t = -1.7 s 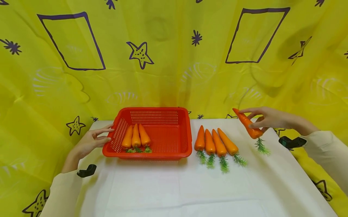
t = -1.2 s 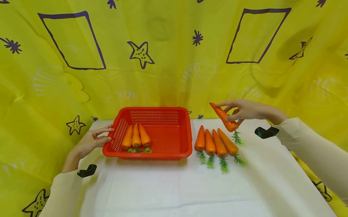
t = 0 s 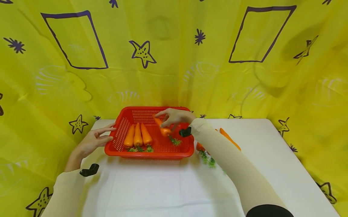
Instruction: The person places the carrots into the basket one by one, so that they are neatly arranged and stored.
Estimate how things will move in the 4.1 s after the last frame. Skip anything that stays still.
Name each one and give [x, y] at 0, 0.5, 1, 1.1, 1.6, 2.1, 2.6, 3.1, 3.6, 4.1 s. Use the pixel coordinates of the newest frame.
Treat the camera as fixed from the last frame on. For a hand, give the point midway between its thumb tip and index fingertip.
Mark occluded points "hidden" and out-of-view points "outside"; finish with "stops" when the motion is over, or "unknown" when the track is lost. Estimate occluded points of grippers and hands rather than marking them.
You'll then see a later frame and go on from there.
orange toy carrot: [163, 127] [157, 133] [155, 136] stops
right hand: [160, 122] [154, 128] [152, 131] [152, 131] [152, 132] [156, 127] [173, 119] [207, 119] [238, 125] [241, 125]

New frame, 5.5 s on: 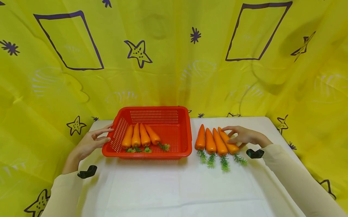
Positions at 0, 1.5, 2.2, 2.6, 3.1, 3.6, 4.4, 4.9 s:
orange toy carrot: [229, 142] [232, 139] [237, 129] [240, 124] [228, 118] [200, 113] [164, 124] [161, 131]
right hand: [227, 137] [229, 135] [236, 125] [239, 119] [228, 114] [199, 108] [162, 119] [158, 128]

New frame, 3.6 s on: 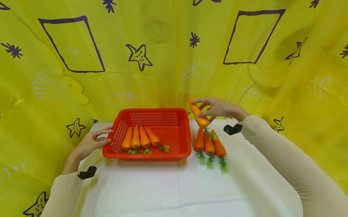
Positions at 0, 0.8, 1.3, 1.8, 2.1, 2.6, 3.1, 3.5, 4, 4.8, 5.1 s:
orange toy carrot: [199, 115] [164, 125] [160, 132] stops
right hand: [198, 110] [162, 121] [158, 129] [157, 131] [157, 131] [161, 127] [182, 117] [212, 121] [230, 131] [220, 137] [218, 140]

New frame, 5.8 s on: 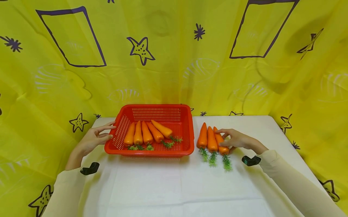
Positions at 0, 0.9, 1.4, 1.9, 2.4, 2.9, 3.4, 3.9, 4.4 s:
orange toy carrot: [221, 142] [224, 126] [212, 122] [177, 119] [148, 123] [135, 127] [133, 130] stops
right hand: [220, 139] [223, 125] [210, 119] [175, 117] [147, 121] [134, 124] [132, 126] [131, 127] [135, 126]

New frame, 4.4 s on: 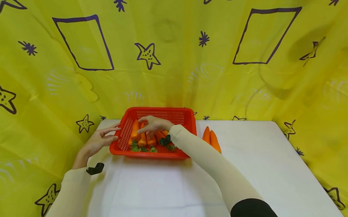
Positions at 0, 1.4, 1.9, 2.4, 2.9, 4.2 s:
right hand: [139, 127] [220, 122] [224, 126] [218, 133] [215, 139] [217, 140]

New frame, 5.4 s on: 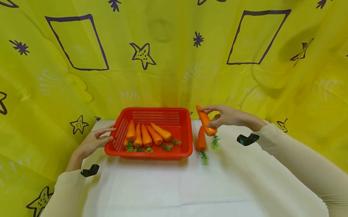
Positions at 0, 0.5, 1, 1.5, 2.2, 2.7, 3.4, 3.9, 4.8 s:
orange toy carrot: [207, 122] [176, 119] [156, 123] [146, 129] [142, 132] stops
right hand: [205, 118] [174, 116] [154, 120] [144, 126] [139, 129] [139, 129] [153, 125] [179, 120] [226, 130]

